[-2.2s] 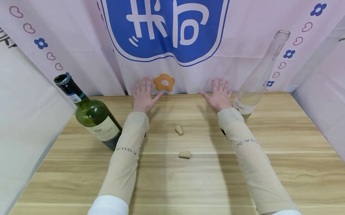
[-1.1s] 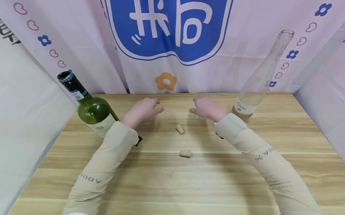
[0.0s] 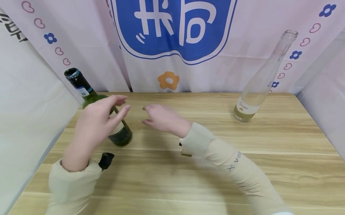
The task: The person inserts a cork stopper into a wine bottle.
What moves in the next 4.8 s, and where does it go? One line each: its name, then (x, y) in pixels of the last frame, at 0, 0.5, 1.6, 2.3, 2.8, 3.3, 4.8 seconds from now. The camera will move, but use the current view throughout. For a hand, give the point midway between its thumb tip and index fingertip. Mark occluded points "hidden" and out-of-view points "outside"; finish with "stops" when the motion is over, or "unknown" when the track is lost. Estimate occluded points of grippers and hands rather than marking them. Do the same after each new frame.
green wine bottle: (97, 103) (97, 103) (103, 110) (123, 113) (151, 113) (166, 114) (167, 116)
left hand: (123, 103) (82, 97) (96, 93) (120, 97) (147, 96) (162, 97) (165, 99)
right hand: (139, 115) (116, 116) (106, 120) (126, 124) (149, 126) (161, 125) (185, 148)

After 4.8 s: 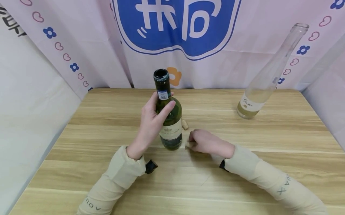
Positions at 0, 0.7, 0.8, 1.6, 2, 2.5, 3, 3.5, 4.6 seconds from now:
cork stopper: (190, 145) (192, 117) (193, 114) (193, 77) (184, 62) (172, 63) (159, 65) (159, 67) (160, 69)
right hand: (187, 146) (189, 117) (189, 115) (183, 79) (174, 61) unknown

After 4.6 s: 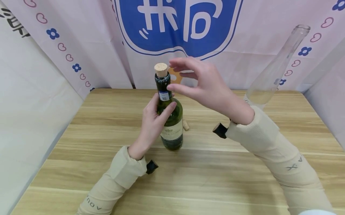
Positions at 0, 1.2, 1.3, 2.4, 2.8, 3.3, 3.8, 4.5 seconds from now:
green wine bottle: (172, 115) (172, 115) (172, 115) (145, 110) (123, 102) (106, 99) (104, 101) (104, 104)
cork stopper: (161, 70) (161, 70) (161, 70) (121, 61) (91, 50) (70, 49) (71, 56) (70, 60)
left hand: (168, 98) (168, 98) (168, 97) (139, 91) (115, 82) (96, 80) (94, 83) (95, 85)
right hand: (164, 77) (172, 125) (171, 127) (146, 123) (124, 117) (108, 113) (108, 114) (112, 119)

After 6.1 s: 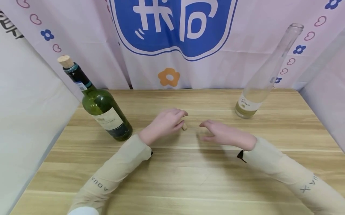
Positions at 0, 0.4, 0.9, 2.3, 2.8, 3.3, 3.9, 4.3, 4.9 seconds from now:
clear glass bottle: (265, 76) (265, 76) (265, 76) (267, 75) (264, 77) (260, 80) (245, 92) (232, 103) (221, 111)
left hand: (181, 118) (191, 119) (205, 114) (244, 94) (245, 96) (242, 105) (226, 118) (216, 126) (207, 133)
right hand: (195, 131) (215, 131) (239, 122) (259, 76) (254, 78) (246, 86) (229, 101) (219, 112) (209, 120)

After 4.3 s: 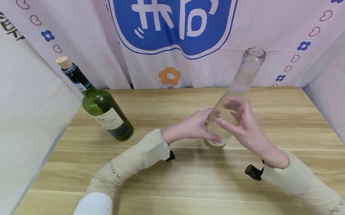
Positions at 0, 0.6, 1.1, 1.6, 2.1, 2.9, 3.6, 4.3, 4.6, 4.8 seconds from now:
clear glass bottle: (232, 103) (221, 111) stops
cork stopper: (184, 124) (184, 124) (185, 125) (185, 125) (185, 125) (187, 119) (190, 103) (199, 82) (206, 70) (210, 62)
left hand: (217, 126) (208, 133) (203, 134) (188, 126) (183, 126) (181, 120) (186, 105) (200, 83) (207, 67) (211, 57)
right hand: (219, 112) (209, 119) stops

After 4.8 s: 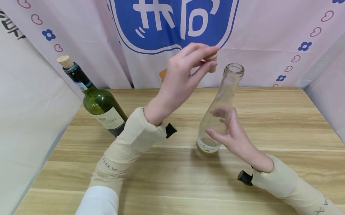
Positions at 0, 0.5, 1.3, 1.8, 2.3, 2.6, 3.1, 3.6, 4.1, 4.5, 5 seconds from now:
clear glass bottle: (220, 112) (220, 112) (220, 111) (220, 111) (220, 112) (220, 112) (220, 111) (220, 112) (220, 111) (228, 108) (253, 90)
cork stopper: (211, 62) (226, 47) (238, 62) (239, 65) (238, 64) (238, 62) (238, 62) (238, 62) (238, 63) (250, 55) (287, 24)
left hand: (213, 57) (226, 41) (241, 59) (240, 65) (238, 63) (228, 69) (203, 104) (200, 127) (208, 136) (215, 134) (234, 118)
right hand: (208, 120) (208, 121) (208, 121) (208, 121) (209, 121) (208, 120) (208, 120) (208, 121) (208, 120) (216, 117) (236, 98)

